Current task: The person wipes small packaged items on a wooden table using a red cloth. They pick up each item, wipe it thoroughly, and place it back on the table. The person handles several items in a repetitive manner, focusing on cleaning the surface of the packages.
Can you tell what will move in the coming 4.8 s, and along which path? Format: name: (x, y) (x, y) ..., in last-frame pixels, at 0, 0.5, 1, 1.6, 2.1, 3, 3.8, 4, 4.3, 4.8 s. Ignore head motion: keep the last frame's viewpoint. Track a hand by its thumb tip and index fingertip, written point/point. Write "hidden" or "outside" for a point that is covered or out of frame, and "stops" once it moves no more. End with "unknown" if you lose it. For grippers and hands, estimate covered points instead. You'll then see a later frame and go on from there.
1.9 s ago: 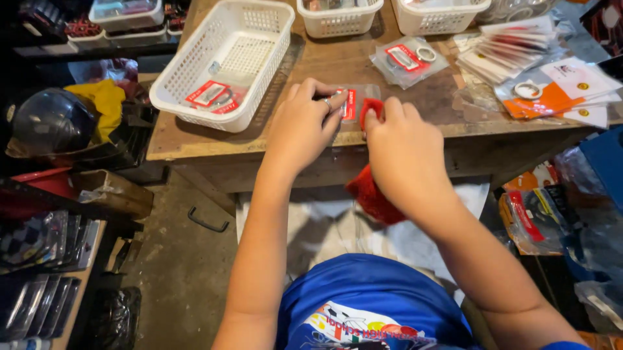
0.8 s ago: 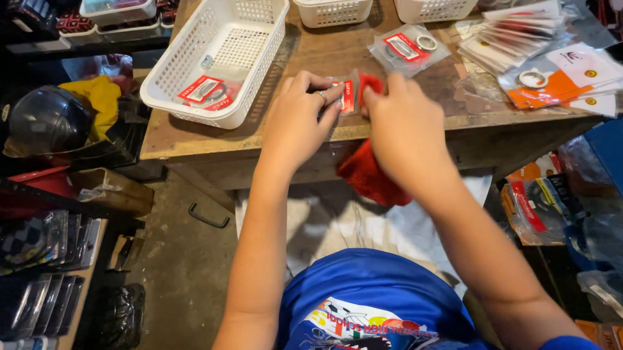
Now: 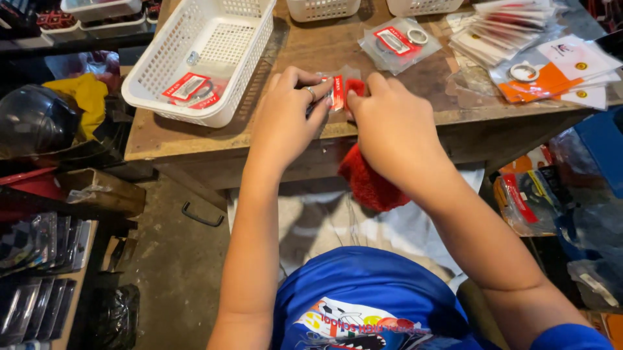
red cloth: (370, 178) (368, 178) (375, 156) (373, 179) (379, 190) (386, 172) (375, 164) (393, 189) (380, 193) (378, 178)
right hand: (356, 109)/(353, 104) (365, 125)/(369, 105) (365, 50)/(358, 32) (356, 100)/(361, 85) (364, 124)/(368, 106) (354, 78)/(354, 76) (361, 78)/(370, 82) (378, 129)/(378, 128) (352, 95)/(357, 92) (360, 85)/(365, 85)

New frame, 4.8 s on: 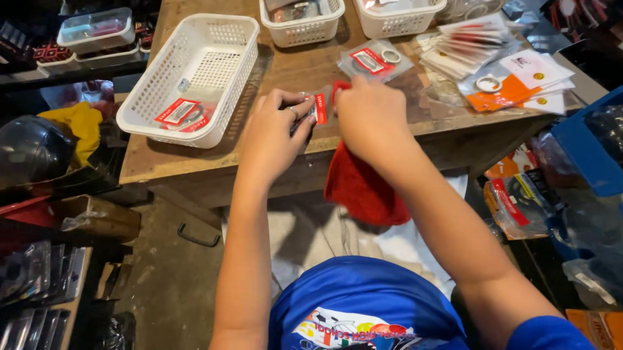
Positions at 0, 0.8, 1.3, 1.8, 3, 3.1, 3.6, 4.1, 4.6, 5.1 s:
red cloth: (363, 187) (361, 175) (370, 179) (395, 188) (375, 174) (364, 172) (352, 172) (363, 178) (359, 175) (360, 185)
clear packet with red label: (319, 108) (318, 108) (316, 108) (310, 119) (317, 106) stops
left hand: (312, 122)/(315, 101) (310, 118)/(312, 101) (308, 120)/(310, 102) (301, 120)/(325, 104) (318, 130)/(296, 57) (315, 128)/(284, 51) (315, 121)/(284, 55) (313, 125)/(292, 62) (316, 125)/(294, 63) (313, 124)/(297, 66)
right hand: (340, 101)/(345, 101) (348, 105)/(355, 107) (331, 100)/(332, 93) (388, 127)/(374, 118) (324, 90)/(329, 84) (329, 113)/(333, 91) (329, 97)/(339, 95) (336, 96)/(336, 94) (323, 91)/(323, 85) (336, 115)/(339, 102)

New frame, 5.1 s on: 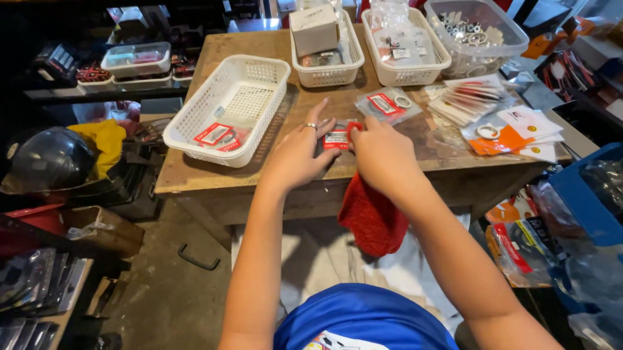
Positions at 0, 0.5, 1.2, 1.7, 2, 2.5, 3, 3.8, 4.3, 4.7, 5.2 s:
red cloth: (372, 214) (377, 220) (378, 228) (375, 238) (368, 207) (378, 230) (377, 234) (395, 208) (368, 207) (374, 207) (401, 202)
clear packet with red label: (337, 137) (337, 137) (337, 139) (338, 140) (338, 140) (338, 137) (338, 139) (340, 136) (339, 136) (343, 137) (339, 151)
left hand: (334, 153)/(325, 102) (334, 153)/(324, 102) (334, 155)/(326, 102) (336, 157)/(325, 104) (334, 157)/(326, 103) (335, 155)/(325, 103) (336, 155)/(325, 102) (337, 150)/(308, 91) (343, 153)/(329, 126) (337, 152)/(341, 135) (341, 201)/(334, 149)
right hand: (354, 147)/(357, 136) (358, 157)/(355, 149) (358, 150)/(356, 140) (364, 173)/(359, 153) (359, 148)/(357, 138) (363, 153)/(358, 148) (373, 173)/(358, 157) (356, 119)/(346, 108) (358, 143)/(351, 133) (365, 136)/(357, 126) (413, 139)/(397, 139)

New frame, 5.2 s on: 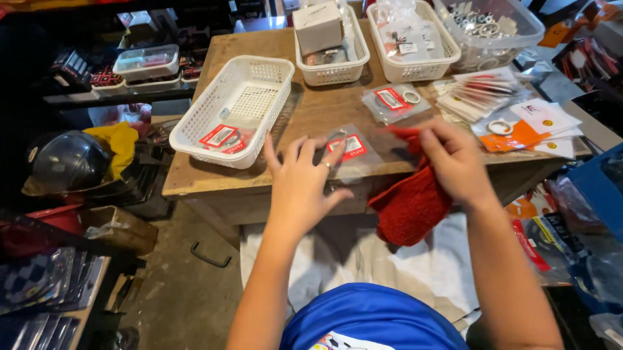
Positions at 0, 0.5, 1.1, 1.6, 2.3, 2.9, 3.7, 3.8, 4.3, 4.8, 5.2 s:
red cloth: (412, 200) (437, 185) (439, 181) (433, 185) (434, 185) (431, 186) stops
clear packet with red label: (348, 149) (389, 143) (394, 70) (398, 86) (401, 101) (395, 98) (388, 98) (387, 97) (393, 94) (394, 101) (399, 103)
small whitish metal ring: (411, 96) (416, 94) (430, 87) (453, 81) (432, 83) (414, 96) (408, 97) stops
left hand: (350, 199)/(343, 147) (373, 148)/(367, 156) (386, 79)/(377, 65) (391, 91)/(395, 84) (411, 119)/(393, 106) (394, 117)/(394, 98) (365, 86)/(358, 95) (357, 82)/(351, 95) (372, 70)/(381, 53) (388, 76)/(407, 56) (397, 80)/(382, 53)
right hand: (424, 135)/(407, 136) (431, 109)/(422, 97) (436, 100)/(437, 94) (450, 95)/(453, 88) (437, 98)/(437, 92) (422, 102)/(417, 98) (422, 110)/(408, 101) (424, 112)/(408, 102) (425, 113)/(405, 102) (423, 111)/(409, 105) (420, 113)/(403, 103)

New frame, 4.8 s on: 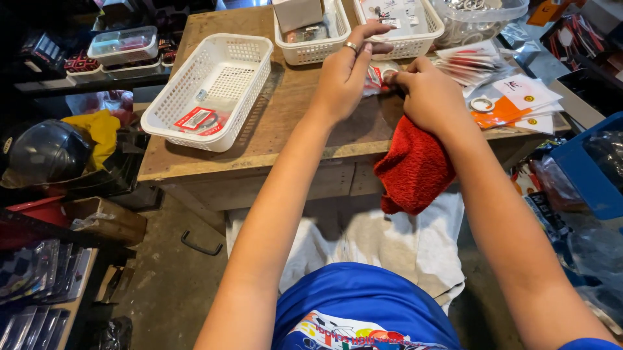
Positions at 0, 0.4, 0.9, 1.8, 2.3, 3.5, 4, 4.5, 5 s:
red cloth: (413, 167) (412, 167) (412, 170) (416, 163) (417, 159) (370, 189) (384, 201) (380, 206) (370, 190)
clear packet with red label: (199, 119) (199, 119) (199, 119) (184, 106) (321, 120) (320, 128) stops
left hand: (368, 51)/(387, 28) (378, 56)/(363, 26) (337, 70)/(339, 25) (179, 109)/(181, 97) (315, 139)/(313, 124) (321, 148)/(319, 130) (318, 146)/(317, 129) stops
right hand: (407, 89)/(393, 83) (404, 92)/(387, 81) (403, 87)/(394, 61) (409, 82)/(418, 66) (415, 85)/(426, 49) (340, 119)/(323, 106) (368, 139)/(345, 130) (366, 142)/(345, 133) (354, 118)/(334, 107)

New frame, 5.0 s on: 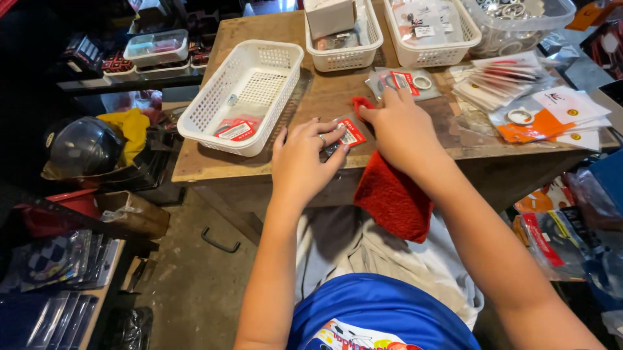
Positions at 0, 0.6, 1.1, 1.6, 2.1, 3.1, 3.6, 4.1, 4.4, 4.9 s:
red cloth: (393, 196) (394, 196) (400, 203) (394, 215) (387, 220) (388, 196) (387, 197) (385, 199) (394, 206) (403, 209)
clear packet with red label: (348, 134) (347, 133) (346, 132) (345, 134) (340, 135) (345, 137) (344, 117) (341, 135) (343, 134) (355, 135)
left hand: (345, 151)/(346, 130) (342, 150)/(347, 129) (341, 149)/(347, 128) (340, 149)/(310, 95) (342, 148)/(303, 94) (347, 149)/(305, 88) (346, 150)/(328, 115) (349, 149)/(299, 90) (348, 149)/(303, 90) (349, 148)/(308, 91)
right hand: (381, 124)/(361, 112) (384, 117)/(362, 109) (398, 132)/(380, 116) (381, 146)/(363, 143) (371, 155)/(355, 153) (367, 133)/(343, 125) (364, 130)/(344, 133) (356, 132)/(341, 130) (367, 137)/(360, 136) (385, 138)/(374, 137)

